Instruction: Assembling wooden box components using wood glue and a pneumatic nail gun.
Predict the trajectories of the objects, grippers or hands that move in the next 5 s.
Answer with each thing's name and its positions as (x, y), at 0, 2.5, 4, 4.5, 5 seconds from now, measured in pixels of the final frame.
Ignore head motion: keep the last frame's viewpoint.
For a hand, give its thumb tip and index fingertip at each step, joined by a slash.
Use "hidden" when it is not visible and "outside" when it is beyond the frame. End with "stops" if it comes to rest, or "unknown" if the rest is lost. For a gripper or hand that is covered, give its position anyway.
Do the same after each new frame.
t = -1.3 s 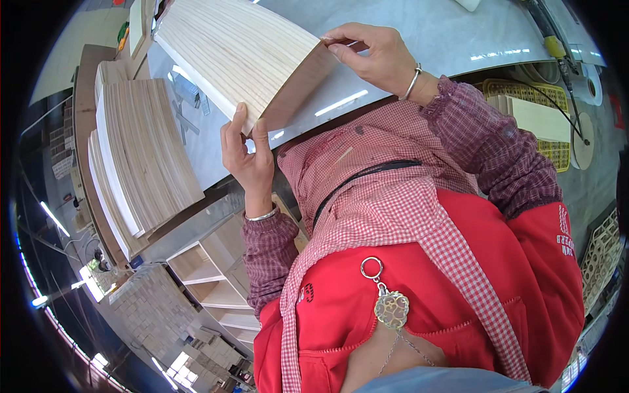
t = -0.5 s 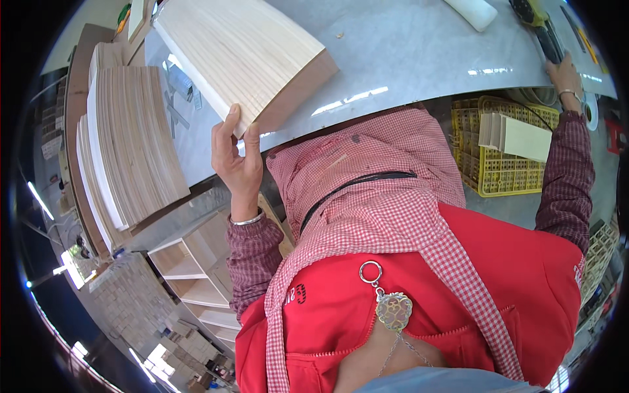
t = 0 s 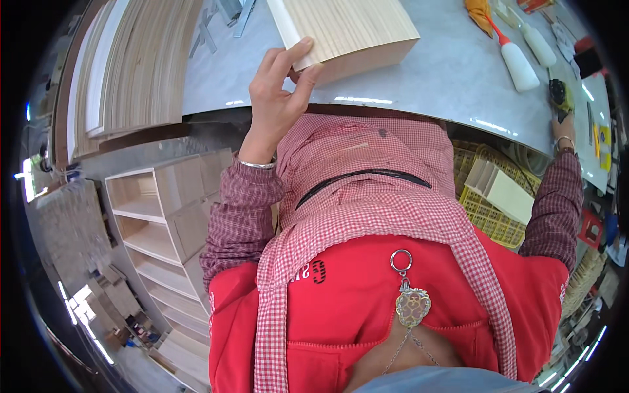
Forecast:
wooden box assembly with two end pieces: (342, 25) (335, 16) (310, 13) (307, 22) (299, 23)
yellow pneumatic nail gun: (561, 103) (502, 98) (326, 96) (310, 101) (239, 125)
left hand: (315, 69)/(310, 46) (318, 68)/(312, 44) (326, 64)/(318, 41) (312, 70)/(308, 46) (289, 79)/(304, 48)
right hand: (557, 115)/(567, 112) (489, 84)/(499, 105) (397, 96)/(420, 109) (398, 97)/(416, 108) (354, 106)/(374, 109)

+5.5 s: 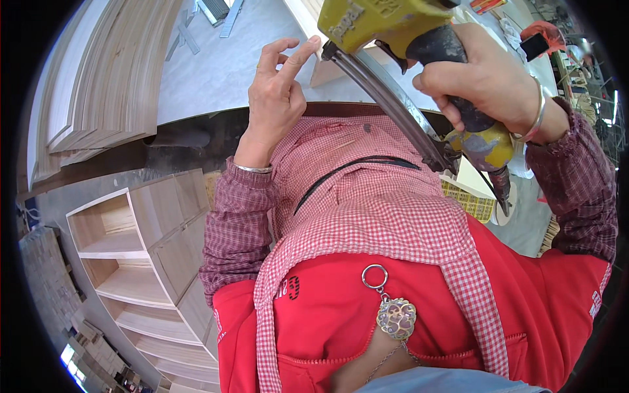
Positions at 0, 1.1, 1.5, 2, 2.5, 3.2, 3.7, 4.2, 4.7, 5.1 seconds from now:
wooden box assembly with two end pieces: (309, 18) (326, 14) outside (320, 43) (309, 37) outside (143, 17) (94, 58) (92, 75) (90, 72)
yellow pneumatic nail gun: (428, 64) (514, 94) (511, 92) (521, 96) stops
left hand: (287, 80)/(322, 44) (388, 6)/outside outside (267, 47)/(270, 42) (268, 46)/(260, 37) (207, 35)/(197, 27) (184, 37)/(169, 36) (136, 73)/(126, 70) (125, 77)/(91, 97) (153, 71)/(110, 76)
right hand: (418, 86)/(421, 89) (505, 107)/(515, 103) (500, 95)/(512, 88) (480, 58)/(486, 54) (477, 60)/(486, 53) (484, 85)/(492, 75) (465, 52)/(469, 39) outside outside outside

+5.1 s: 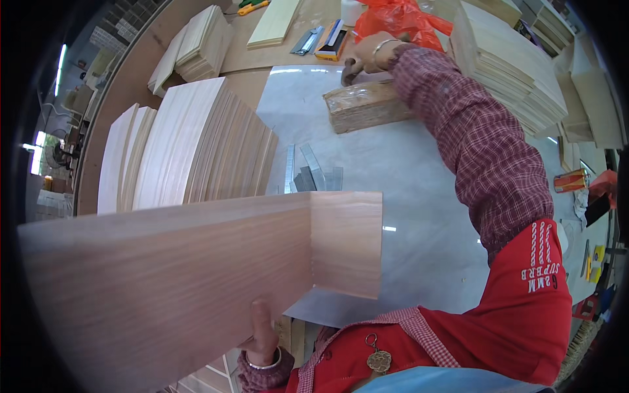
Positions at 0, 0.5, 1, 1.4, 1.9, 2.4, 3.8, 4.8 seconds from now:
wooden box assembly with two end pieces: (187, 280) (271, 216) (337, 285) (334, 311) (366, 314) (373, 318) (420, 258) (408, 228)
claw hammer: (360, 67) (483, 165) (429, 237) (396, 225) (396, 228) (388, 262) (530, 282) (369, 63)
left hand: (258, 306)/(213, 294) (340, 268)/(333, 259) (353, 288)/(341, 283) (362, 293)/(354, 293) (375, 293)/(366, 297) (374, 288)/(363, 299) (394, 245)/(389, 232) (399, 228)/(376, 202)
right hand: (366, 70)/(369, 59) (492, 184)/(486, 192) (439, 260)/(436, 250) (408, 245)/(412, 233) (406, 254)/(410, 243) (405, 281)/(408, 270) (523, 297)/(522, 284) (397, 64)/(382, 60)

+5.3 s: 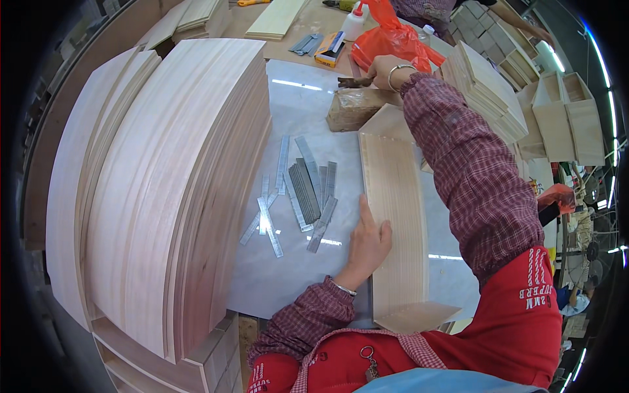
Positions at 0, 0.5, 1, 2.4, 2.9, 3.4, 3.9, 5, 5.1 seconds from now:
wooden box assembly with two end pieces: (395, 221) (395, 220) (401, 232) (400, 234) (422, 242) (414, 248) (400, 242) (393, 227) (393, 227)
claw hammer: (362, 83) (357, 72) (318, 77) stops
white glue bottle with red nozzle: (498, 265) (498, 265) (498, 265) (498, 265) (498, 265) (498, 266) (519, 242) (447, 115) (446, 114)
left hand: (384, 225)/(361, 198) (382, 225)/(359, 199) (385, 224)/(363, 196) (362, 254)/(359, 226) (370, 315)/(388, 292) (376, 312)/(387, 295) (372, 311)/(386, 296) (374, 319)/(387, 302) (374, 319)/(386, 302)
right hand: (381, 81)/(372, 78) (370, 77)/(365, 73) (337, 78)/(335, 76) (501, 245)/(496, 238) (510, 273)/(512, 268) (494, 270)/(500, 259) (533, 236)/(521, 222) (458, 98)/(453, 98) (458, 98)/(455, 97)

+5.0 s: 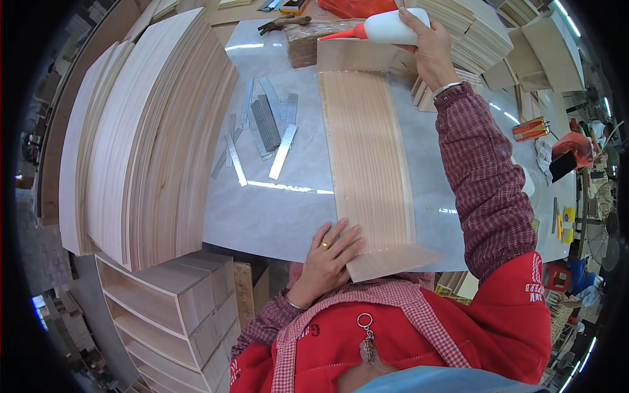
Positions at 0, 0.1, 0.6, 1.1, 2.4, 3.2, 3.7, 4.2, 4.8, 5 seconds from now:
wooden box assembly with two end pieces: (369, 157) (369, 157) (367, 158) (366, 157) (370, 186) (376, 190) (385, 180) (388, 168) (390, 240) (390, 240)
white glue bottle with red nozzle: (393, 27) (394, 26) (419, 26) (449, 36) (448, 242) (496, 247) (514, 242) (508, 204) stops
left hand: (354, 260)/(363, 239) (353, 260)/(363, 239) (355, 261)/(363, 239) (355, 263)/(364, 239) (357, 237)/(364, 215) (357, 240)/(364, 217) (354, 240)/(359, 220) (343, 250)/(351, 224) (102, 244)/(80, 227) (119, 232)/(92, 212)
right hand: (400, 7)/(407, 15) (401, 8)/(411, 14) (424, 19)/(439, 15) (455, 31)/(469, 26) (473, 225)/(472, 178) (514, 232)/(520, 197) (530, 233)/(532, 211) (515, 209)/(513, 198) (522, 213)/(526, 207) (521, 228)/(525, 220)

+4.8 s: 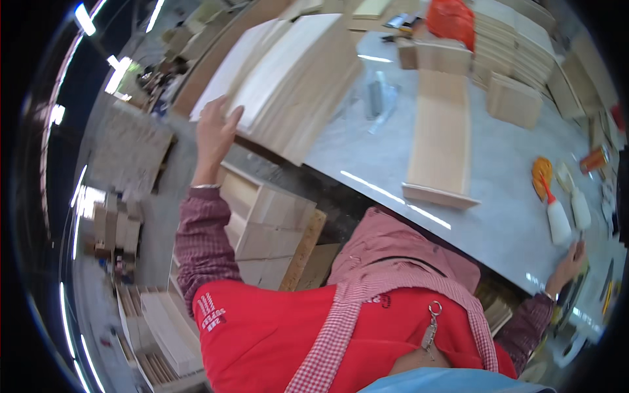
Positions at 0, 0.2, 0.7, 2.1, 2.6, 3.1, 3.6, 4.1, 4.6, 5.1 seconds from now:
thin pale wooden panel: (280, 64) (279, 56) (278, 60) (420, 105) (442, 114) (445, 125) (443, 138) stops
left hand: (239, 106)/(226, 96) (251, 111)/(235, 96) (249, 109)/(236, 102) (372, 155)/(376, 143) (412, 170)/(406, 141) (420, 182)/(413, 142) (419, 189)/(415, 151) (417, 185)/(417, 152) stops
right hand: (575, 244)/(581, 241) (571, 258)/(577, 253) (566, 250)/(570, 242) (459, 149)/(456, 136) (479, 157)/(480, 144) (480, 158)/(479, 149) (479, 160)/(478, 154) (480, 171)/(479, 158) (480, 201)/(482, 193) (479, 201)/(481, 193)

